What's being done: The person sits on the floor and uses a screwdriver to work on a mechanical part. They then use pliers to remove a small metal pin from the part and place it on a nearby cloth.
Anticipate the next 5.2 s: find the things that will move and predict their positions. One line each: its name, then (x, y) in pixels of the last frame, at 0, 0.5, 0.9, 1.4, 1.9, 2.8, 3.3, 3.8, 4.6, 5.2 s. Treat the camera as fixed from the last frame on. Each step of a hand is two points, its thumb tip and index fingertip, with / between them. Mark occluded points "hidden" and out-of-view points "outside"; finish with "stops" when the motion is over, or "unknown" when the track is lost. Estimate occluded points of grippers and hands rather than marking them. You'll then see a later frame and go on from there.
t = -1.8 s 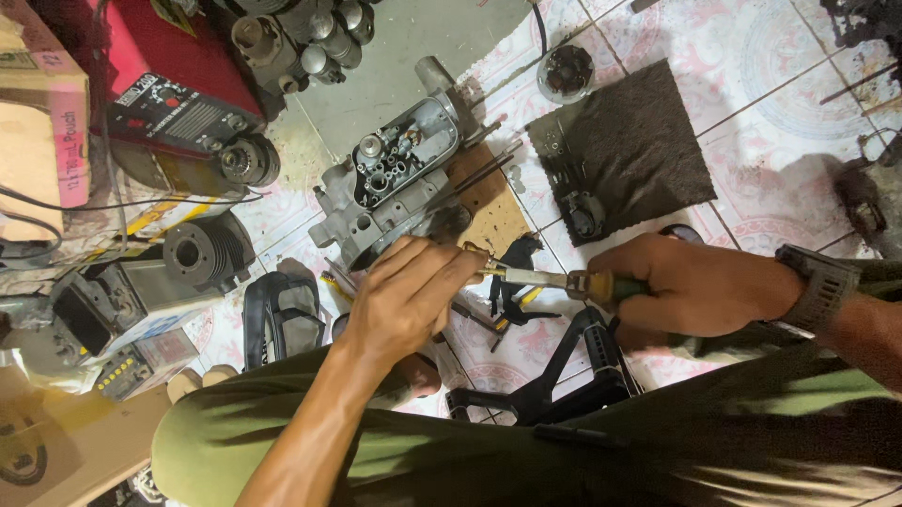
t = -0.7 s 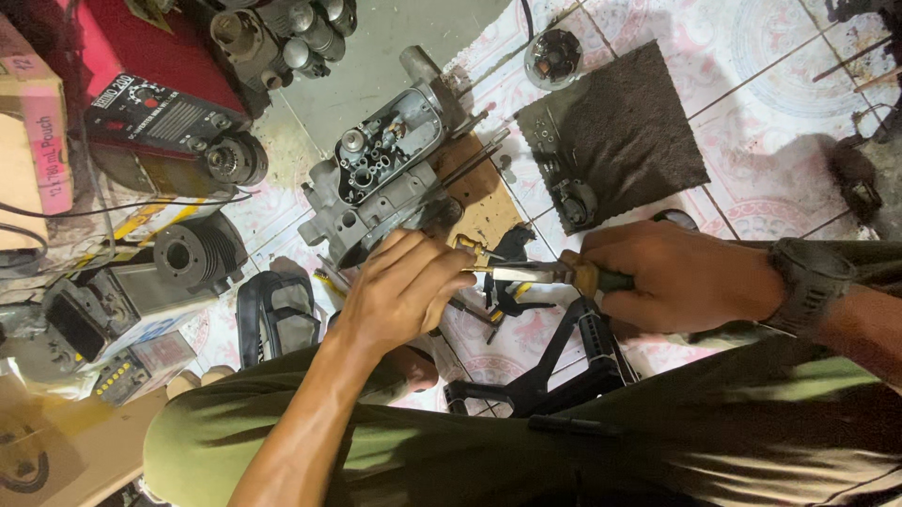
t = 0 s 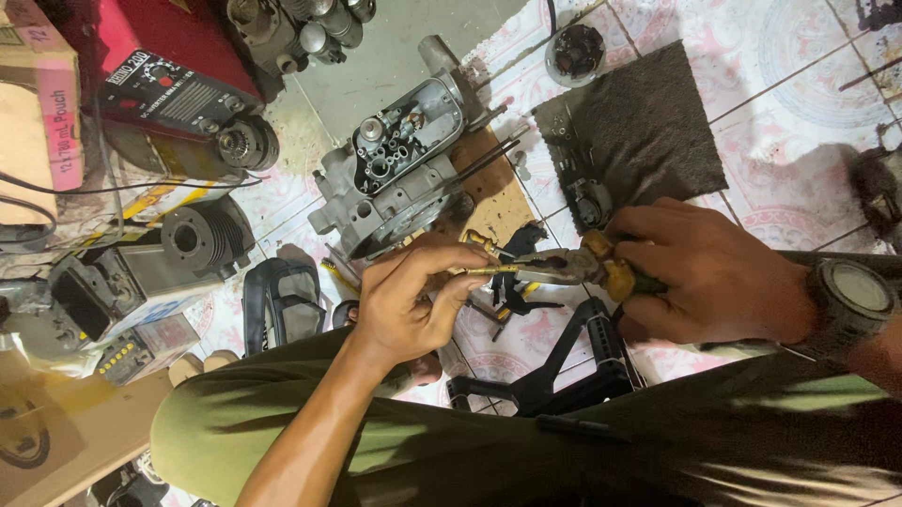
pliers with green and yellow handles: (595, 268) (597, 280) (597, 281) (599, 263) (647, 194) (602, 216) (614, 126) (767, 8) outside outside
small brass pin: (488, 269) (492, 271) (500, 273) (505, 263) (564, 197) (516, 233) (565, 182) (586, 160) (591, 155) (599, 155)
left hand: (476, 278)/(476, 255) (481, 276)/(486, 256) (476, 269)/(482, 263) (487, 264)/(475, 273) (383, 216)/(402, 239) (496, 235)/(504, 227) (589, 176)/(594, 165) (582, 153)/(591, 154) stops
right hand: (611, 296)/(630, 269) (614, 315)/(635, 294) (617, 313)/(624, 315) (611, 282)/(639, 269) (672, 213)/(690, 188) (638, 245)/(634, 215) (603, 166)/(633, 172) (747, 61)/(799, 90) (763, 16)/(825, 37) (777, 8)/(856, 26)

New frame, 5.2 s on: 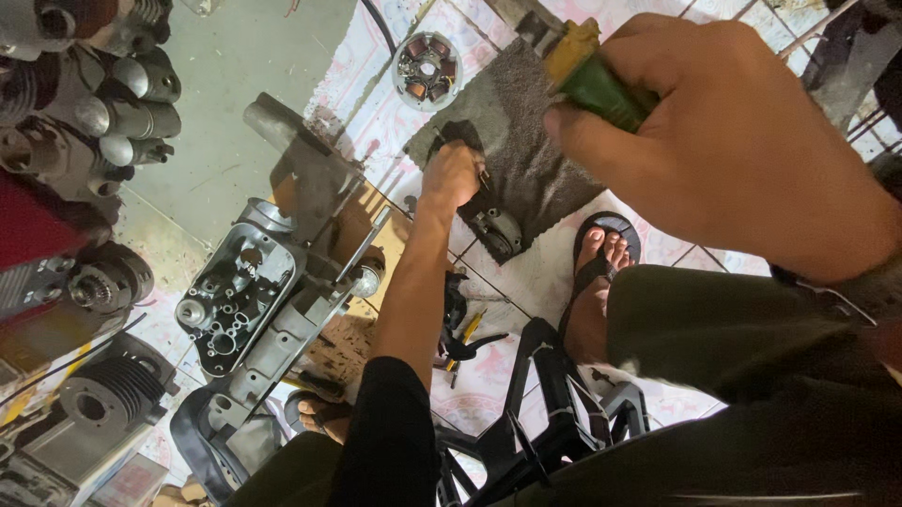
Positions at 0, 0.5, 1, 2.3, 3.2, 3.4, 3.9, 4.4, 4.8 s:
pliers with green and yellow handles: (567, 54) (591, 47) (574, 175) (281, 479) hidden hidden hidden (225, 472) (225, 472)
grey metal engine casing with carburetor: (264, 315) (264, 315) (264, 315) (233, 342) (232, 334) (231, 331) (220, 342) (237, 321) (227, 337)
left hand: (465, 178)/(473, 184) (463, 170)/(477, 163) (420, 163)/(449, 166) (190, 478)/(182, 432) (187, 477)/(193, 432) (185, 477)/(193, 430) (169, 498)/(176, 452) (188, 468)/(193, 425) (224, 496)/(201, 444)
right hand: (563, 115)/(661, 142) (561, 109)/(668, 144) (554, 92)/(623, 100) (346, 423)/(355, 399) (336, 344)/(344, 339) (342, 347)/(348, 338) (353, 330)/(369, 327) (413, 295)/(407, 269) (404, 309)/(396, 297)

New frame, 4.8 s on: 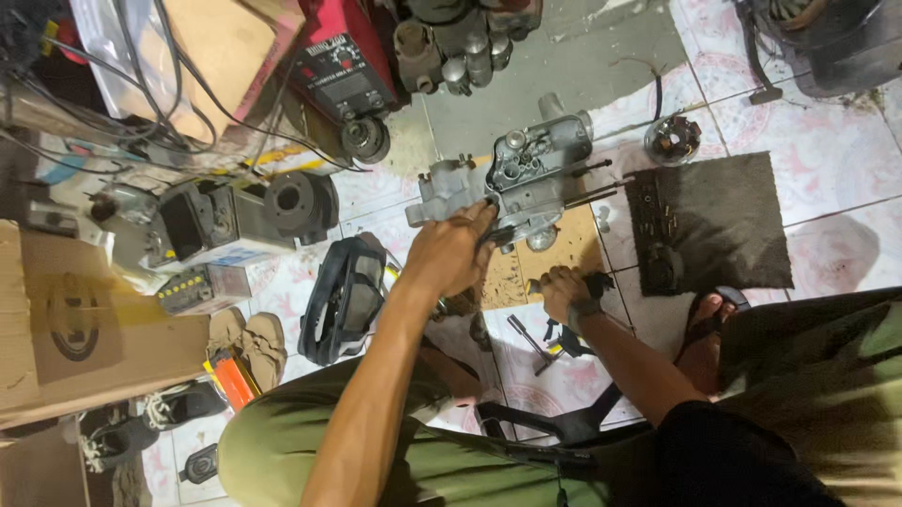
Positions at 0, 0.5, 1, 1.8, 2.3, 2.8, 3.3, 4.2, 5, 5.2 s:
screwdriver with yellow and black handle: (537, 286) (514, 287) (555, 252) (539, 222) (533, 222) (539, 210) (538, 214) (533, 211) (469, 124) (497, 102)
steel screwdriver shaft: hidden hidden (574, 263) (552, 246) (566, 222) (558, 208) (572, 207) (563, 220) hidden hidden
left hand: (488, 251)/(494, 213) (519, 312)/(522, 249) (549, 281)/(547, 253) (549, 263)/(545, 246) (539, 258)/(530, 244) (548, 255)/(538, 236) (548, 256)/(535, 238) (547, 253)/(529, 229) (492, 147)/(478, 123) (471, 139)/(470, 122)
right hand: (542, 293)/(543, 280) (529, 308)/(522, 289) (563, 273)/(560, 256) (561, 244)/(550, 241) (576, 215)/(572, 216) (577, 208)/(557, 216) (570, 215)/(559, 214) (558, 216)/(549, 223) (489, 162)/(491, 132) (498, 144)/(506, 120)

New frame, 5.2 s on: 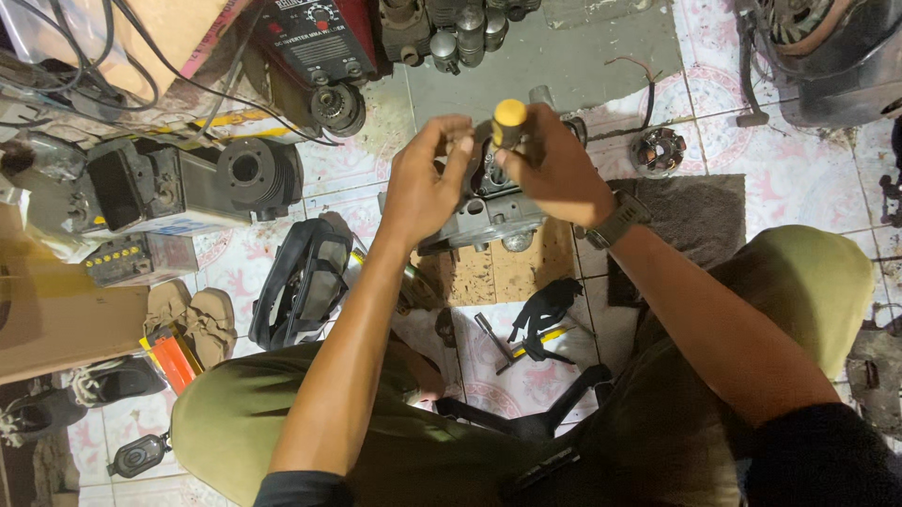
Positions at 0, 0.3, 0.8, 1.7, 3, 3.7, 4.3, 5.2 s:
screwdriver with yellow and black handle: (509, 121) (519, 131) (515, 132) (511, 143) (503, 145) (504, 140) (500, 141) (509, 143)
left hand: (468, 148)/(468, 127) (467, 177)/(476, 164) (475, 184)/(487, 173) (477, 180)/(489, 169) (486, 181)/(493, 170) (492, 177)/(496, 169) (490, 179)/(495, 169) (488, 188)/(486, 177)
right hand: (496, 155)/(507, 128) (503, 158)/(514, 129) (500, 159)/(510, 131) (493, 146)/(488, 131) (490, 164)/(482, 117) (495, 153)/(488, 112) (494, 155)/(489, 117) (502, 158)/(490, 121)

